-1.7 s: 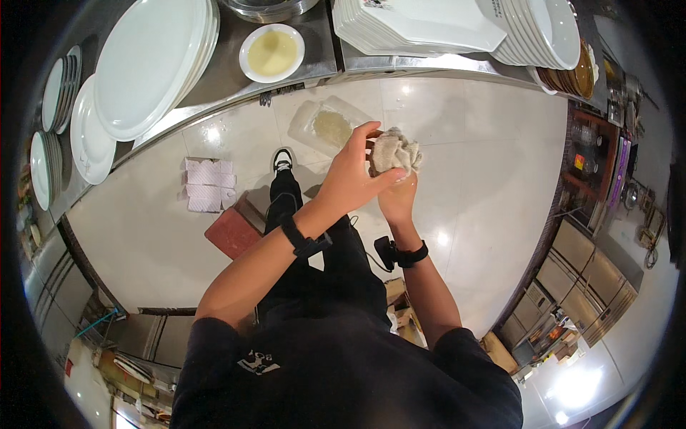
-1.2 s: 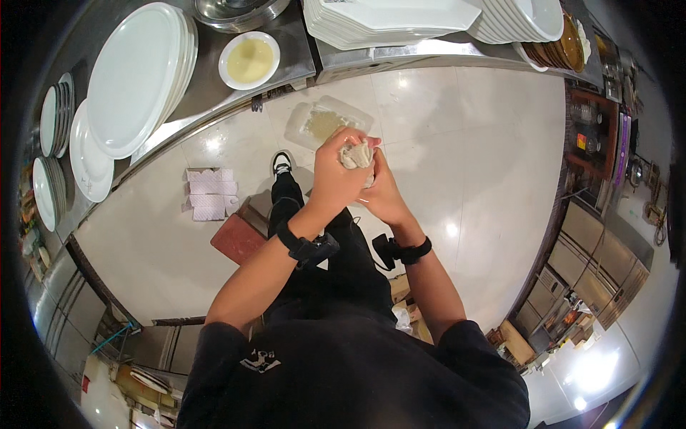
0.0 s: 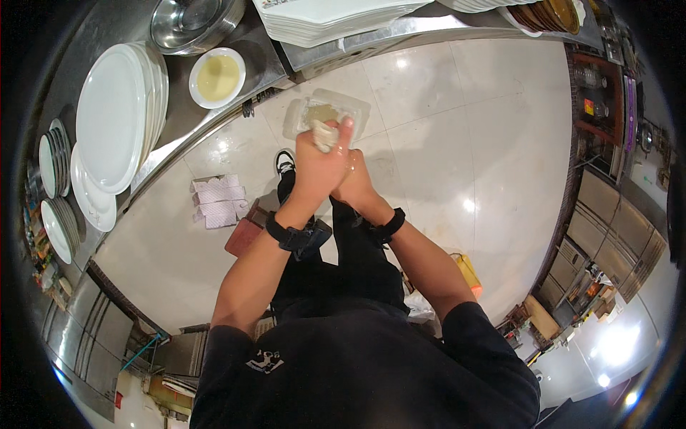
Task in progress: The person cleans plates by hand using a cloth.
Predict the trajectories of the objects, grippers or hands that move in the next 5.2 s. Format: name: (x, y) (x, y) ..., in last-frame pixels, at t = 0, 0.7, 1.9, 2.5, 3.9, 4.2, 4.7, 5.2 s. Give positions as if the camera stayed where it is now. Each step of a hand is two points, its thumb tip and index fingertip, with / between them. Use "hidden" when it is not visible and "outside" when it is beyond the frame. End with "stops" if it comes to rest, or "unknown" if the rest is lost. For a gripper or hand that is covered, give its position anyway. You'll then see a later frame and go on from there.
beige cloth: (326, 135) (391, 156) (341, 154) (227, 228) (99, 326) (82, 284) (76, 284) (46, 284)
left hand: (348, 120)/(341, 147) (395, 140)/(379, 152) (363, 166)/(344, 146) (185, 252)/(180, 235) (113, 331)/(117, 306) (102, 318)/(99, 293) (83, 311)/(82, 304) (61, 308)/(61, 308)
right hand: (317, 178)/(317, 161) (330, 185)/(329, 162) (327, 192)/(330, 158) (257, 242)/(240, 204) (71, 310)/(84, 313) (57, 267)/(70, 267) (57, 250)/(61, 248) (40, 260)/(39, 268)

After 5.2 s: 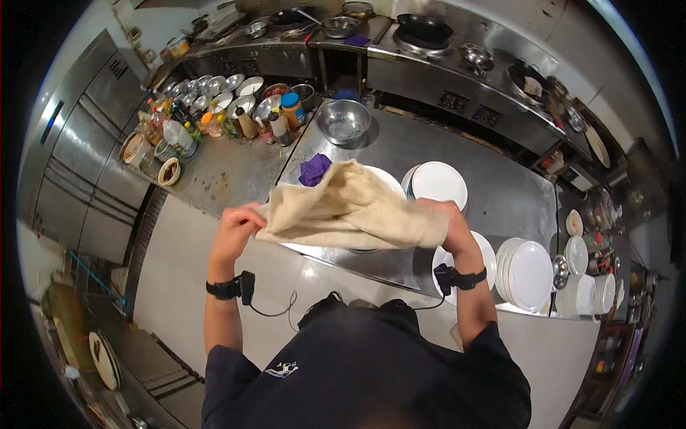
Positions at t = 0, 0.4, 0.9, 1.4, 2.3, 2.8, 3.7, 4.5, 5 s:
beige cloth: (348, 212) (328, 193) (318, 172) (316, 228) (406, 212) (344, 225) (391, 234) (348, 216) (340, 199)
large white plate with floral motif: (384, 182) (384, 182) (384, 182) (384, 182) (384, 182) (350, 171) (347, 173) (348, 176) (348, 179)
left hand: (256, 224)/(262, 226) (249, 166)/(253, 159) (229, 146)/(237, 142) (261, 199)/(268, 199) (329, 228)/(315, 221) (339, 233)/(321, 212) (341, 233)/(323, 210) stops
right hand: (422, 220)/(414, 218) (415, 181)/(406, 172) (418, 161)/(410, 159) (379, 206)/(357, 204) (398, 221)/(406, 206) (350, 237)/(346, 221) (399, 237)/(395, 231) (356, 223)/(350, 211) (352, 207)/(342, 193)

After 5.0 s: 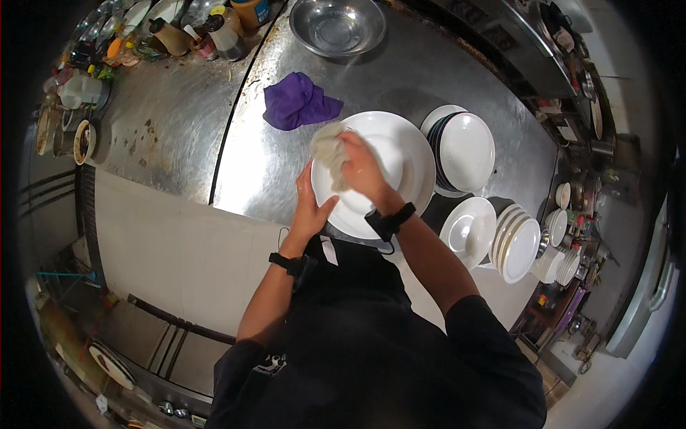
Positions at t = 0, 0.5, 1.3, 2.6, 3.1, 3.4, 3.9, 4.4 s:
beige cloth: (329, 150) (355, 170) (335, 205) (387, 219) (401, 195) (376, 187) (404, 178) (348, 149)
large white plate with floral motif: (373, 174) (373, 176) (387, 172) (390, 177) (385, 177) (387, 177) (383, 177) (377, 176)
left hand: (332, 201)/(309, 164) (322, 197)/(300, 162) (318, 162)/(311, 132) (314, 155)/(310, 131) (319, 152)/(315, 129) (321, 151)/(318, 128) (321, 149)/(318, 128) (311, 155)/(311, 131)
right hand: (346, 162)/(331, 141) (376, 170)/(362, 153) (329, 224)/(319, 215) (377, 239)/(377, 228) (395, 213)/(394, 195) (362, 209)/(357, 177) (400, 203)/(406, 171) (334, 174)/(327, 142)

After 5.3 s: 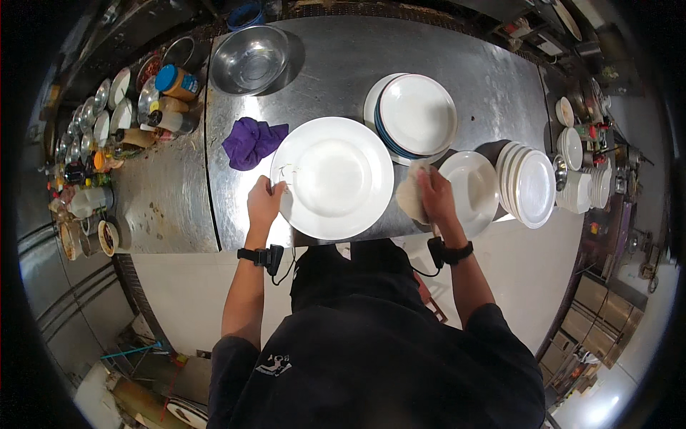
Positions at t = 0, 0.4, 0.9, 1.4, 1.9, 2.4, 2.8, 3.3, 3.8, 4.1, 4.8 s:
beige cloth: (414, 193) (391, 200) (392, 198) (413, 200) (412, 206) (412, 212) (393, 255) (378, 248) (418, 218) (400, 181) (379, 184)
large white plate with floral motif: (332, 178) (324, 180) (330, 179) (354, 185) (341, 196) (340, 203) (340, 204) (332, 189) (328, 173) (325, 174) (329, 180)
left hand: (283, 183)/(267, 192) (275, 186)/(271, 188) (284, 190)/(284, 187) (306, 201)/(305, 182) (299, 233)/(320, 222) (314, 244)/(331, 237) (293, 235)/(263, 213) (304, 233)/(319, 225) (303, 215)/(313, 220) (302, 214)/(308, 224) (304, 219)/(311, 228)
right hand: (416, 174)/(414, 178) (377, 182)/(385, 179) (376, 180)/(381, 174) (400, 179)/(394, 166) (382, 162)/(377, 152) (398, 182)/(387, 173) (386, 221)/(375, 218) (370, 217)/(365, 211) (418, 205)/(413, 192) (406, 176)/(407, 147) (381, 192)/(385, 169)

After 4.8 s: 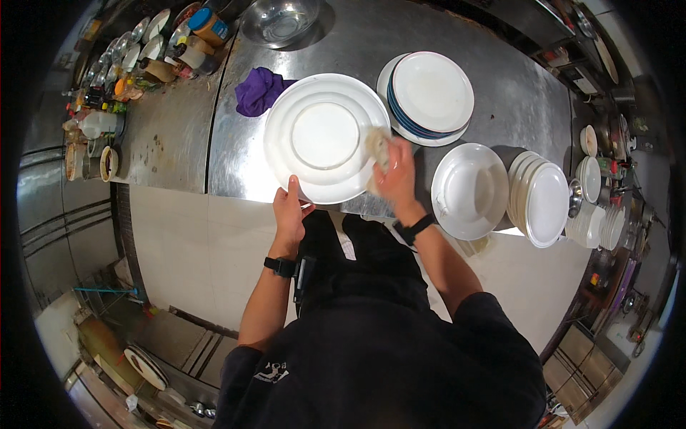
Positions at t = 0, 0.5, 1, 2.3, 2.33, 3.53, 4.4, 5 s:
beige cloth: (377, 153) (368, 164) (358, 186) (386, 155) (384, 157) (348, 193) (334, 199) (386, 176)
large white plate with floral motif: (327, 140) (320, 146) (323, 153) (324, 148) (325, 149) (323, 162) (327, 160) (328, 153)
left hand: (292, 174)/(298, 187) (293, 183)/(306, 198) (301, 190)/(319, 202) (290, 192)/(296, 190) (292, 193)/(298, 191) (304, 215)/(303, 201) (294, 206)/(306, 198) (286, 193)/(306, 189)
right hand: (379, 163)/(386, 138) (368, 177)/(371, 159) (355, 198)/(359, 180) (381, 167)/(387, 149) (378, 171)/(384, 152) (352, 210)/(346, 186) (336, 215)/(335, 189) (386, 187)/(390, 164)

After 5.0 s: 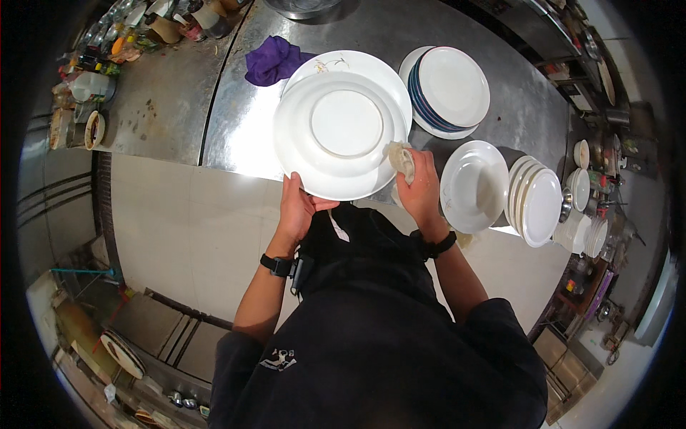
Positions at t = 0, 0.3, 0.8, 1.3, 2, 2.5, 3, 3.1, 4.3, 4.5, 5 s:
beige cloth: (400, 162) (354, 169) (364, 174) (341, 172) (390, 156) (372, 176) (337, 177) (331, 179) (406, 163) (409, 180) (400, 206)
large white plate with floral motif: (342, 133) (341, 135) (343, 130) (348, 127) (342, 128) (351, 130) (339, 125) (345, 125) (342, 123) (336, 134) (326, 146)
left hand: (294, 171)/(313, 168) (308, 187)/(322, 184) (283, 165)/(304, 163) (329, 185)/(344, 183) (296, 173)/(307, 170) (302, 170)/(325, 168) (310, 183)/(319, 177) (314, 181)/(324, 177) (304, 170)/(316, 170) (306, 166)/(311, 163) (308, 183)/(298, 163)
right hand: (399, 173)/(406, 150) (349, 189)/(353, 160) (368, 187)/(366, 165) (339, 190)/(336, 166) (383, 169)/(393, 146) (372, 188)/(378, 161) (341, 193)/(339, 170) (338, 193)/(336, 171) (407, 163)/(413, 146) (414, 165)/(409, 152) (395, 171)/(377, 173)

